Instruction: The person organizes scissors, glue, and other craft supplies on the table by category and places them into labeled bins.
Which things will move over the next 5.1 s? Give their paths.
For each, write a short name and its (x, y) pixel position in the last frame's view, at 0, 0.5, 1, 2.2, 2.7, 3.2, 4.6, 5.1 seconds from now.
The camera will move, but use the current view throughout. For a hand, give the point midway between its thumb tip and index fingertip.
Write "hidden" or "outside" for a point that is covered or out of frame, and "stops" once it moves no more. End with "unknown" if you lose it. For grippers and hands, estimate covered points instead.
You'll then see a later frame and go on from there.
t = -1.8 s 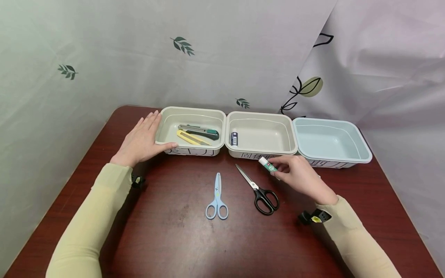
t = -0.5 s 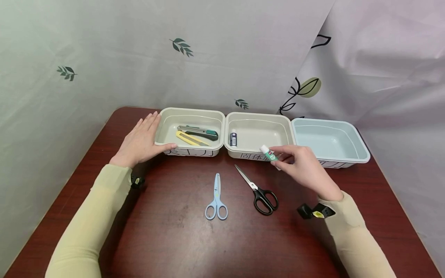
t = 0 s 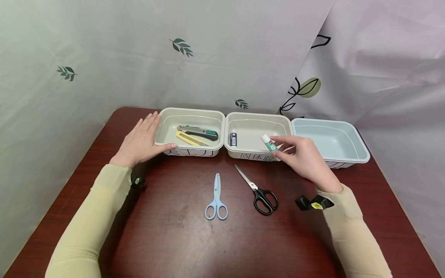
green and white glue stick: (270, 144) (268, 132) (266, 121) (254, 130) (243, 140) stops
right hand: (270, 146) (268, 133) (265, 122) (252, 128) (251, 129) (255, 124) (275, 135) (289, 142)

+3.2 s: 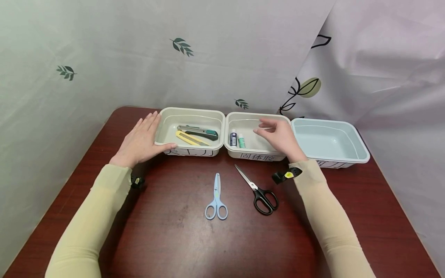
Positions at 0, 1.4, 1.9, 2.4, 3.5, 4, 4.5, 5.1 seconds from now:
right hand: (255, 124) (275, 135) (289, 142) (295, 151) (305, 167) (307, 171) stops

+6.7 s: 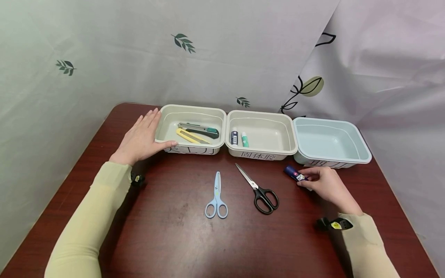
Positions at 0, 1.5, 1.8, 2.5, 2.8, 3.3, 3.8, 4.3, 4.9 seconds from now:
large dark blue glue stick: (298, 176) (296, 169) (295, 165) (291, 152) (289, 147) (285, 138) (281, 130) (277, 123) (275, 119)
right hand: (299, 180) (297, 173) (296, 169) (291, 157) (289, 152) (285, 143) (281, 134) (277, 127) (274, 119)

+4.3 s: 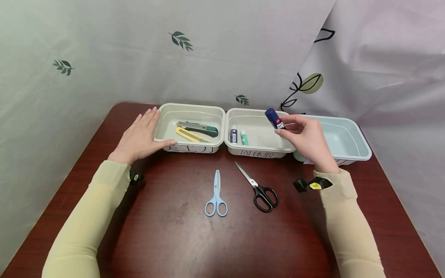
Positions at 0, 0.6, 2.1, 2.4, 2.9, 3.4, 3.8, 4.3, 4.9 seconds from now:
large dark blue glue stick: (275, 120) (274, 116) (257, 137) stops
right hand: (276, 125) (273, 117) (269, 118) (269, 118) (270, 118) (273, 124) (274, 133) (275, 146) (272, 162)

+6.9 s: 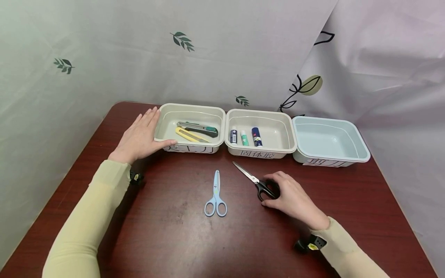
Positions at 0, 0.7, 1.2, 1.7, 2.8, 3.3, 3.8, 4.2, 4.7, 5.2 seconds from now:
black-handled scissors: (259, 184) (265, 180) (265, 179) (266, 179) (265, 171) (274, 154) (303, 134) (322, 125) (337, 122) (338, 135)
right hand: (261, 192) (268, 189) (269, 187) (272, 186) (268, 178) (280, 162) (309, 142) (327, 133) (341, 130) (344, 142)

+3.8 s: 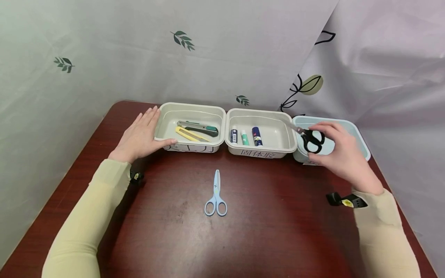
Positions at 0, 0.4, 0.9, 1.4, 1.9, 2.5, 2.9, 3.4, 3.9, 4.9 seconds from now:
black-handled scissors: (304, 134) (323, 125) (337, 121) (338, 135) (330, 140) (327, 144) (323, 148) stops
right hand: (309, 142) (327, 133) (342, 129) (344, 141) (337, 144) (333, 147) (335, 140) (337, 132) (338, 128) (316, 128)

